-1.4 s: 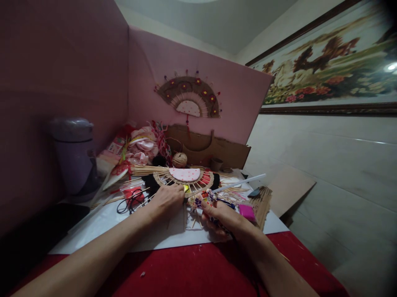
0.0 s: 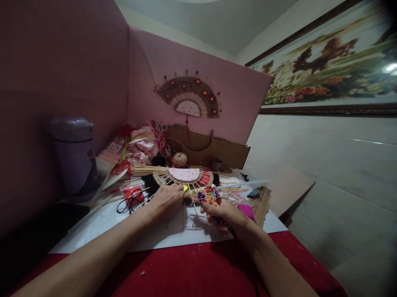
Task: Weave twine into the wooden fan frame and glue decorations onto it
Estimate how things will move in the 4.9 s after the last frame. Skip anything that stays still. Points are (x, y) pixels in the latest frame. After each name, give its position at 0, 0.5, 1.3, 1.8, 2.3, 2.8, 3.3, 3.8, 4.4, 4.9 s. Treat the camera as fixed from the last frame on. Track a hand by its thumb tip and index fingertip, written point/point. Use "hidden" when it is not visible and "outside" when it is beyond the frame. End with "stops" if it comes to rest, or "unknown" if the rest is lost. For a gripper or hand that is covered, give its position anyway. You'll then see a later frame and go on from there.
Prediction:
floral-patterned hot glue gun: (208, 196) (210, 194) (220, 187) (221, 187) (220, 187) (212, 197) (206, 201) (204, 201) (206, 200) (219, 189)
right hand: (201, 203)/(203, 210) (203, 205)/(210, 212) (217, 192)/(213, 203) (217, 192)/(214, 204) (217, 192)/(214, 204) (204, 201)/(205, 209) (198, 208)/(207, 217) (195, 209)/(205, 218) (199, 206)/(205, 215) (214, 191)/(213, 201)

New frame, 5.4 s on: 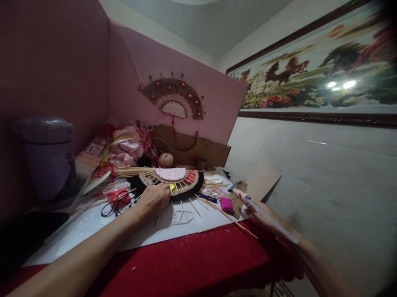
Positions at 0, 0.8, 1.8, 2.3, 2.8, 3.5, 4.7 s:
floral-patterned hot glue gun: (247, 200) hidden hidden (245, 209) stops
magenta thread spool: (226, 204) (226, 204) (192, 189) (147, 152) (144, 163) stops
right hand: (243, 210)/(243, 210) (228, 200)/(230, 195) (188, 182)/(188, 185) (158, 147)/(161, 148) (187, 197)/(181, 196) (177, 201)/(175, 198) (177, 201)/(175, 200)

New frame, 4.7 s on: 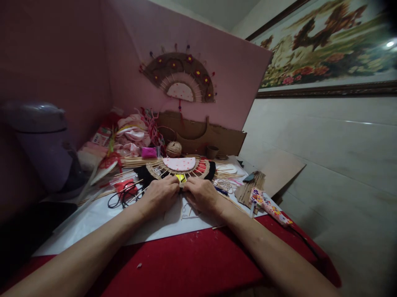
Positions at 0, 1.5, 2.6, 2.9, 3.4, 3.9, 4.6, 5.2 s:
right hand: (185, 193)/(184, 192) (188, 198)/(181, 196) (194, 195)/(181, 187) (193, 195)/(181, 187) (194, 193)/(182, 186) (194, 194)/(182, 187) (193, 196)/(180, 189) (194, 190)/(184, 182)

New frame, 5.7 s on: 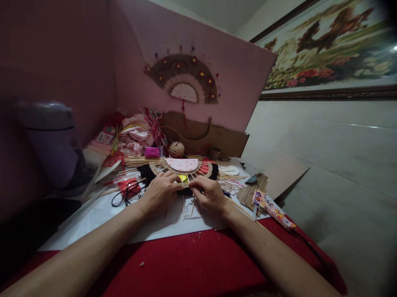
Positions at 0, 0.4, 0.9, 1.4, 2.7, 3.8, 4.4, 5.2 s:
left hand: (175, 189)/(185, 192) (174, 189)/(183, 195) (176, 191)/(184, 195) (174, 190)/(184, 195) (169, 182)/(179, 180) (169, 183)/(179, 183) stops
right hand: (193, 188)/(188, 188) (192, 189)/(188, 191) (186, 194)/(184, 195) (189, 191)/(188, 192) (204, 175)/(204, 176) (195, 185)/(188, 178) (208, 178)/(203, 176) (205, 180)/(199, 179)

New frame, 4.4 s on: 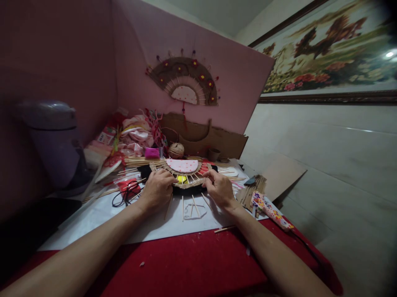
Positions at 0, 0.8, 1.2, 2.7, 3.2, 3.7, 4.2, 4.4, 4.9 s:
left hand: (168, 184)/(179, 184) (169, 184)/(179, 185) (168, 183)/(178, 183) (167, 179)/(176, 178) (160, 171)/(166, 167) (154, 163)/(159, 161) (164, 190)/(169, 192) (167, 187)/(168, 192) (166, 187)/(169, 189)
right hand: (208, 179)/(203, 177) (205, 181)/(199, 180) (212, 175)/(207, 172) (195, 186)/(193, 182) (191, 200)/(187, 190) (196, 198)/(185, 191) (198, 186)/(193, 185) (203, 178)/(200, 179) (205, 178)/(201, 176)

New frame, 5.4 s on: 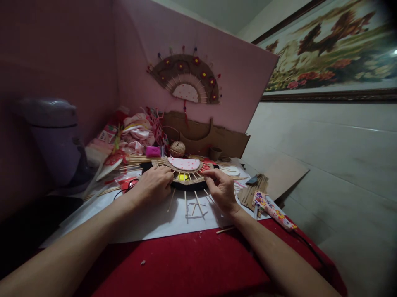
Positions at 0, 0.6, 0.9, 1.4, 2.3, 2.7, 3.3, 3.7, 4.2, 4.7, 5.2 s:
left hand: (167, 183)/(169, 186) (180, 192)/(182, 195) (181, 195)/(182, 195) (182, 195)/(184, 197) (183, 196)/(186, 197) (183, 196)/(186, 197) (180, 191)/(182, 194) (180, 192)/(182, 196) (181, 194)/(182, 197) (183, 195)/(183, 198) (183, 196)/(183, 199)
right hand: (208, 176)/(203, 175) (201, 188)/(193, 189) (205, 181)/(198, 180) (200, 187)/(195, 187) (195, 199)/(191, 198) (194, 200)/(190, 195) (194, 199)/(190, 197) (193, 199)/(191, 196) (192, 195)/(191, 195) stops

